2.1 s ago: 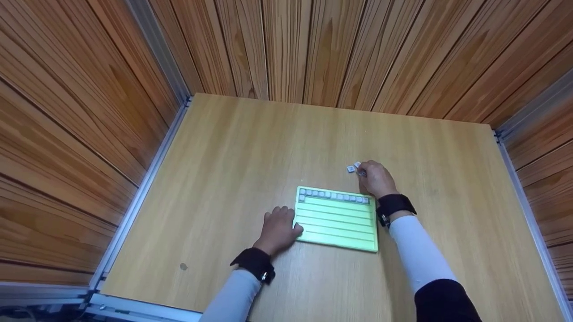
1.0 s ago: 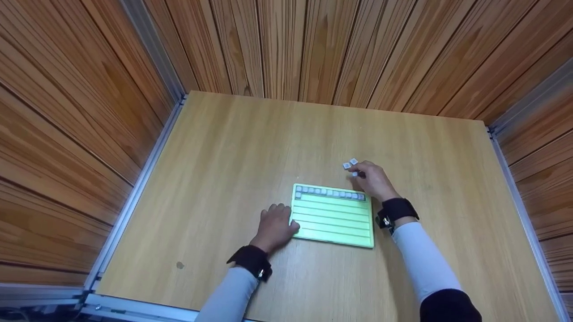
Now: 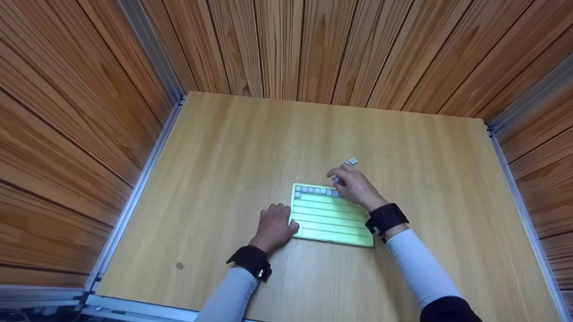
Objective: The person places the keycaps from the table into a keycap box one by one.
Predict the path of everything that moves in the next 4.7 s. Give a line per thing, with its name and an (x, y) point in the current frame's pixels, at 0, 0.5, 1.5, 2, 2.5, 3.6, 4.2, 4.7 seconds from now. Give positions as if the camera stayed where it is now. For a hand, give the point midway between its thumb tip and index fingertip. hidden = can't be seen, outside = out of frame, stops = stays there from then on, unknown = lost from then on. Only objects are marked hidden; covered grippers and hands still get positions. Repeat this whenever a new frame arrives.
small gray keycap: (336, 180) (327, 187) hidden hidden hidden (304, 195) stops
right hand: (336, 182) (329, 188) (309, 195) (307, 196) (307, 197) (325, 183) (345, 177) (357, 169)

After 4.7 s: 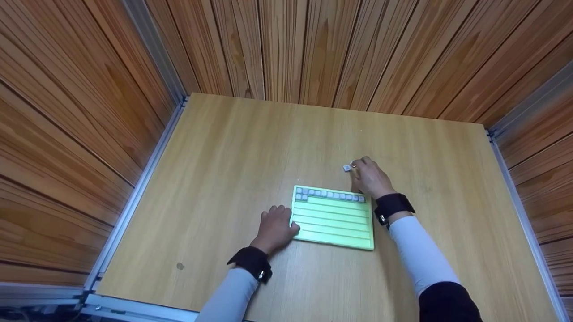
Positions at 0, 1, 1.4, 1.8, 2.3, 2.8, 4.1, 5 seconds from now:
small gray keycap: (353, 164) (352, 164) (356, 167) (359, 170) (356, 176) (352, 181) (335, 190) (316, 196)
right hand: (357, 172) (355, 167) (361, 171) (360, 171) (357, 176) (351, 183) (337, 191) (319, 198)

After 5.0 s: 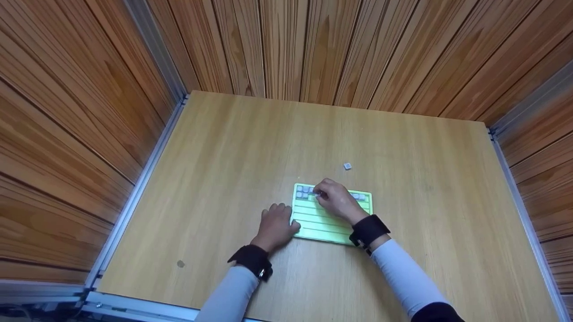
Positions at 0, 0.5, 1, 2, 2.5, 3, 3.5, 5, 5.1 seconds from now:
right hand: (319, 196) (316, 198) (315, 198) (315, 197) (321, 188) (333, 180) (341, 174) stops

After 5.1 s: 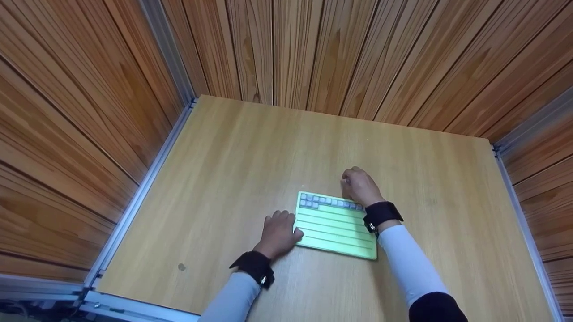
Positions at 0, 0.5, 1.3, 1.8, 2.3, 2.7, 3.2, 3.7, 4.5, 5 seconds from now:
small gray keycap: (344, 181) (349, 183) (345, 189) (341, 192) (336, 199) (334, 201) (330, 206) (322, 206) stops
right hand: (348, 182) (348, 184) (348, 191) (343, 194) (339, 202) (336, 202) (331, 207) (325, 208) stops

